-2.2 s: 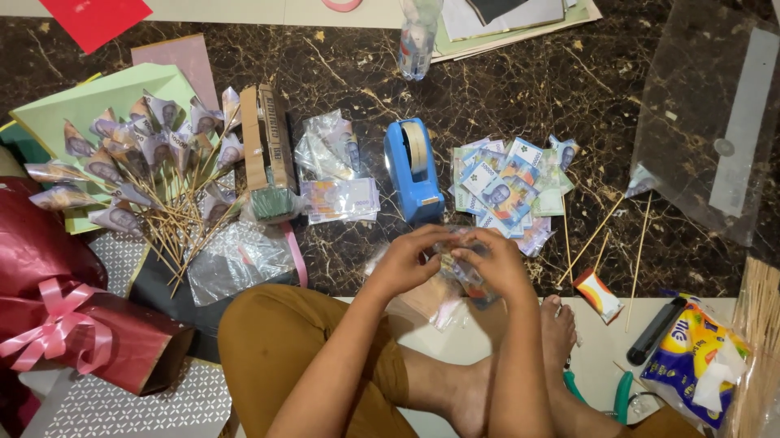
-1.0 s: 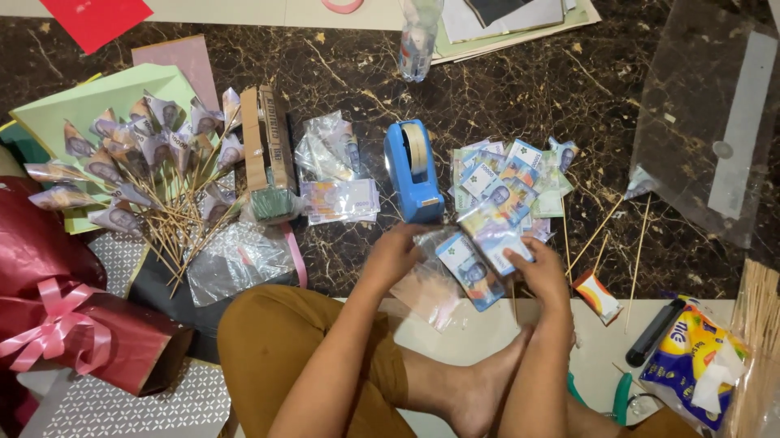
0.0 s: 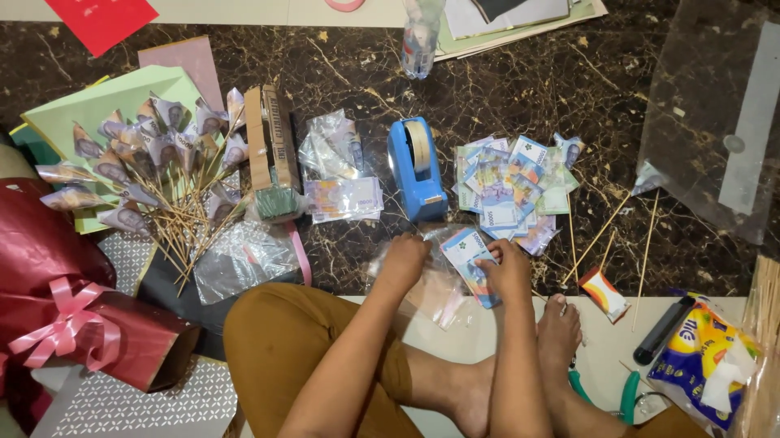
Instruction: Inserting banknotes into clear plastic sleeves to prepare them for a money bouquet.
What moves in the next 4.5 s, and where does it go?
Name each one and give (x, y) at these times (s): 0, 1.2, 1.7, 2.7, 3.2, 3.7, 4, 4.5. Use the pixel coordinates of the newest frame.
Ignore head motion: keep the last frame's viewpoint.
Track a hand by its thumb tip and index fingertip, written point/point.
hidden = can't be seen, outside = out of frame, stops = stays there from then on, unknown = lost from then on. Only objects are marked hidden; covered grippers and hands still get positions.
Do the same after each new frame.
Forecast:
blue 50000 rupiah banknote: (473, 265) (477, 264) (495, 266) (478, 304) (466, 297) (464, 287) (458, 287) (457, 283)
clear plastic sleeve: (427, 287) (420, 272) (422, 282) (444, 300) (450, 301) (448, 292) stops
left hand: (425, 258)/(427, 255) (436, 245)/(434, 240) (439, 269)/(442, 263) (436, 294)/(441, 289) (437, 291)/(442, 287) (433, 288)/(435, 283) (434, 287)/(438, 283) (437, 284)/(445, 278)
right hand: (475, 263)/(488, 253) (499, 256)/(499, 248) (509, 260)/(510, 244) (483, 295)/(481, 281) (475, 287)/(473, 264) (494, 280)/(495, 263) (487, 281)/(488, 263) (485, 275)/(485, 259)

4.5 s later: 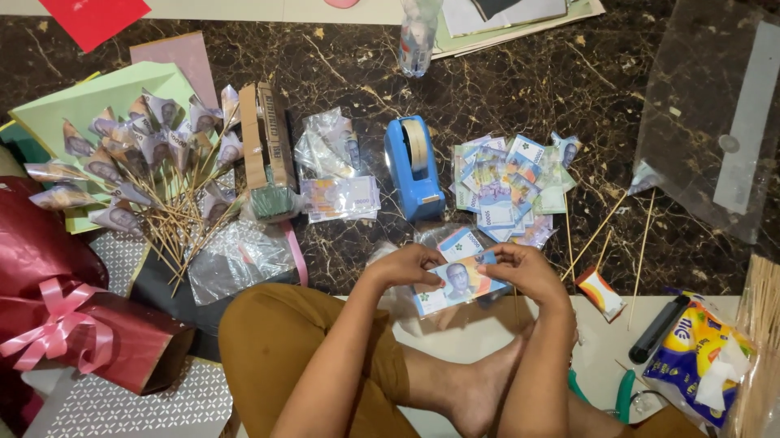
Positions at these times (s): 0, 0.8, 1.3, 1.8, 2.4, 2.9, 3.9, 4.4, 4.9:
blue 50000 rupiah banknote: (459, 282) (456, 280) (453, 279) (443, 283) (448, 275) (452, 207) (433, 220) (434, 221) (436, 227)
clear plastic sleeve: (444, 290) (442, 287) (439, 287) (432, 288) (438, 282) (437, 199) (422, 210) (423, 212) (425, 216)
left hand: (436, 283)/(444, 276) (436, 282)/(445, 272) (441, 280)/(444, 274) (444, 280)/(445, 273) (446, 260)/(442, 225) (440, 225)/(420, 211) (435, 228)/(412, 213) (436, 227)/(415, 212) (426, 223)/(417, 211)
right hand: (484, 273)/(484, 257) (477, 272)/(477, 256) (475, 269)/(474, 254) (466, 267)/(465, 253) (473, 260)/(474, 245) (482, 221)/(490, 217) (453, 228)/(464, 225) (445, 235)/(452, 235) (437, 229)/(450, 237)

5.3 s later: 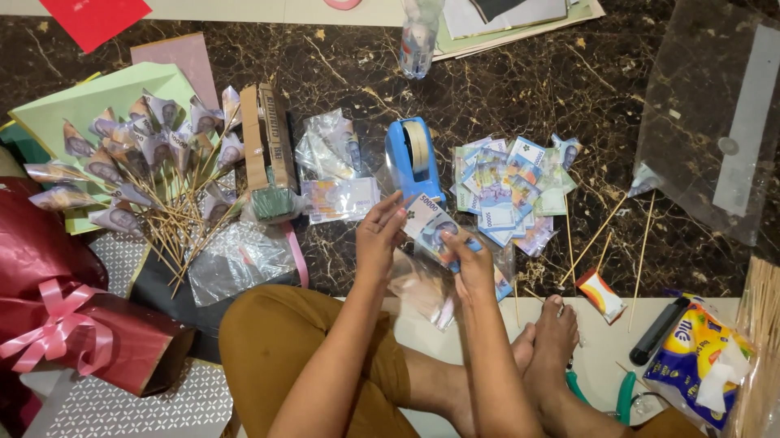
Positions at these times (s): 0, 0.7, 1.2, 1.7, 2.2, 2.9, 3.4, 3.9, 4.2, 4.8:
left hand: (404, 213)/(397, 194) (401, 214)/(393, 197) (406, 212)/(397, 191) (409, 214)/(400, 194) (411, 218)/(401, 196) (424, 222)/(415, 207) (420, 218)/(414, 210) (415, 224)/(413, 211) stops

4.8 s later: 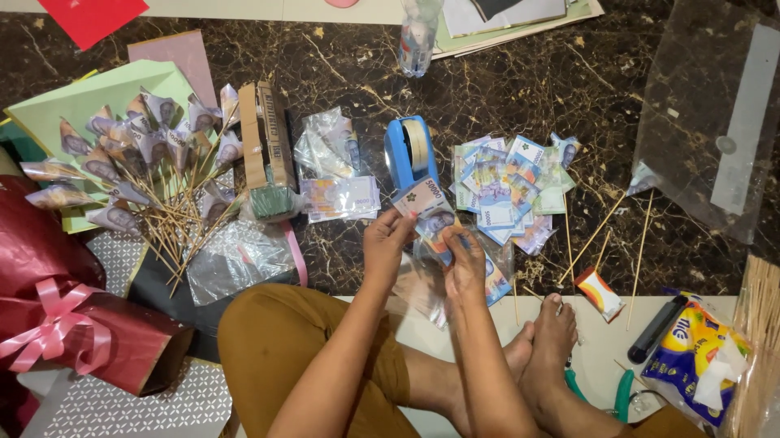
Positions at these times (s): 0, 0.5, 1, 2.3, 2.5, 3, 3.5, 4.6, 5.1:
blue 50000 rupiah banknote: (434, 220) (439, 216) (447, 216) (439, 213) (432, 200) (441, 189) (449, 189) (440, 194) (457, 197)
clear plastic sleeve: (430, 215) (435, 215) (445, 216) (439, 215) (432, 204) (442, 194) (447, 193) (438, 197) (455, 201)
left hand: (411, 218)/(410, 209) (418, 222)/(411, 213) (441, 244)/(424, 228) (430, 242)/(430, 228) (426, 241)/(426, 222) (416, 221)/(426, 214) (429, 233)/(422, 209) (399, 217)/(393, 198) (414, 222)/(404, 204)
right hand: (448, 230)/(453, 232) (494, 220)/(487, 221) (446, 226)/(446, 239) (454, 254)/(456, 245) (457, 241)/(462, 235) (467, 232)/(474, 223) (459, 237)/(462, 228) (431, 244)/(427, 228) (463, 234)/(484, 211)

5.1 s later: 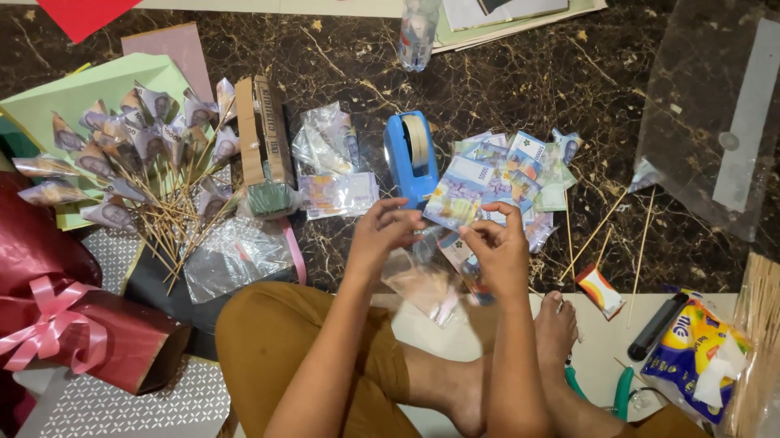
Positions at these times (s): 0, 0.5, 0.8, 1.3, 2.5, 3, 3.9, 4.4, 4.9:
blue 50000 rupiah banknote: (458, 195) (446, 189) (452, 193) (448, 188) (438, 191) (448, 187) (454, 186) stops
clear plastic sleeve: (456, 198) (445, 194) (451, 196) (447, 193) (437, 193) (447, 188) (454, 186) stops
left hand: (414, 220)/(404, 201) (426, 227)/(411, 206) (434, 234)/(420, 211) (421, 227)/(408, 207) (398, 215)/(383, 204) (400, 208)/(387, 204) (417, 220)/(412, 203) (418, 218)/(408, 194) (422, 226)/(410, 191)
right hand: (463, 232)/(485, 209) (435, 241)/(479, 194) (435, 235)/(478, 193) (449, 230)/(478, 189) (423, 245)/(426, 218) (421, 242)/(425, 209) (425, 239)/(435, 206) stops

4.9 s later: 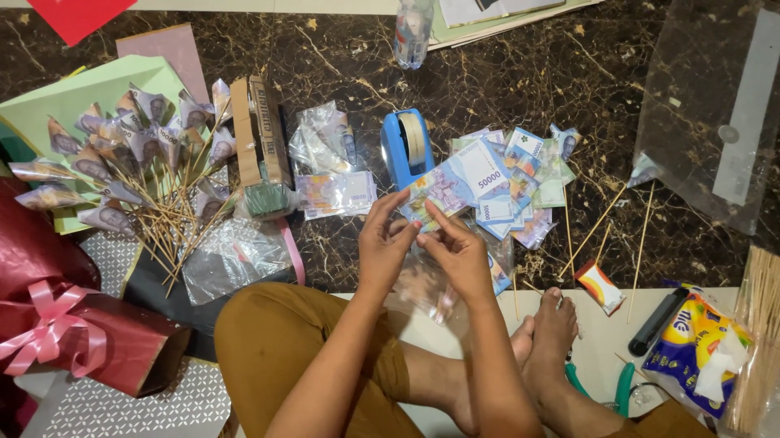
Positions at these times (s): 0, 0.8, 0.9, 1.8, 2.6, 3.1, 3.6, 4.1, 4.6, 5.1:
blue 50000 rupiah banknote: (452, 186) (423, 172) (403, 166) (405, 167) (414, 173) (418, 175) (439, 207) (434, 227) (440, 229) (447, 234)
clear plastic sleeve: (452, 186) (423, 172) (403, 166) (405, 167) (414, 173) (418, 175) (439, 207) (434, 227) (440, 229) (447, 234)
left hand: (418, 226)/(405, 191) (397, 215)/(378, 182) (383, 208)/(359, 177) (383, 208)/(360, 176) (392, 214)/(369, 179) (394, 216)/(374, 179) (411, 231)/(410, 193) (419, 245)/(433, 209) (423, 248)/(440, 214) (420, 258)/(446, 228)
right hand: (420, 240)/(431, 202) (430, 235)/(437, 202) (446, 224)/(452, 198) (432, 192)/(435, 194) (432, 210)/(432, 208) (445, 216)/(446, 216) (460, 218)/(470, 175) (445, 232)/(443, 189) (441, 235)/(443, 196) (439, 246)/(453, 233)

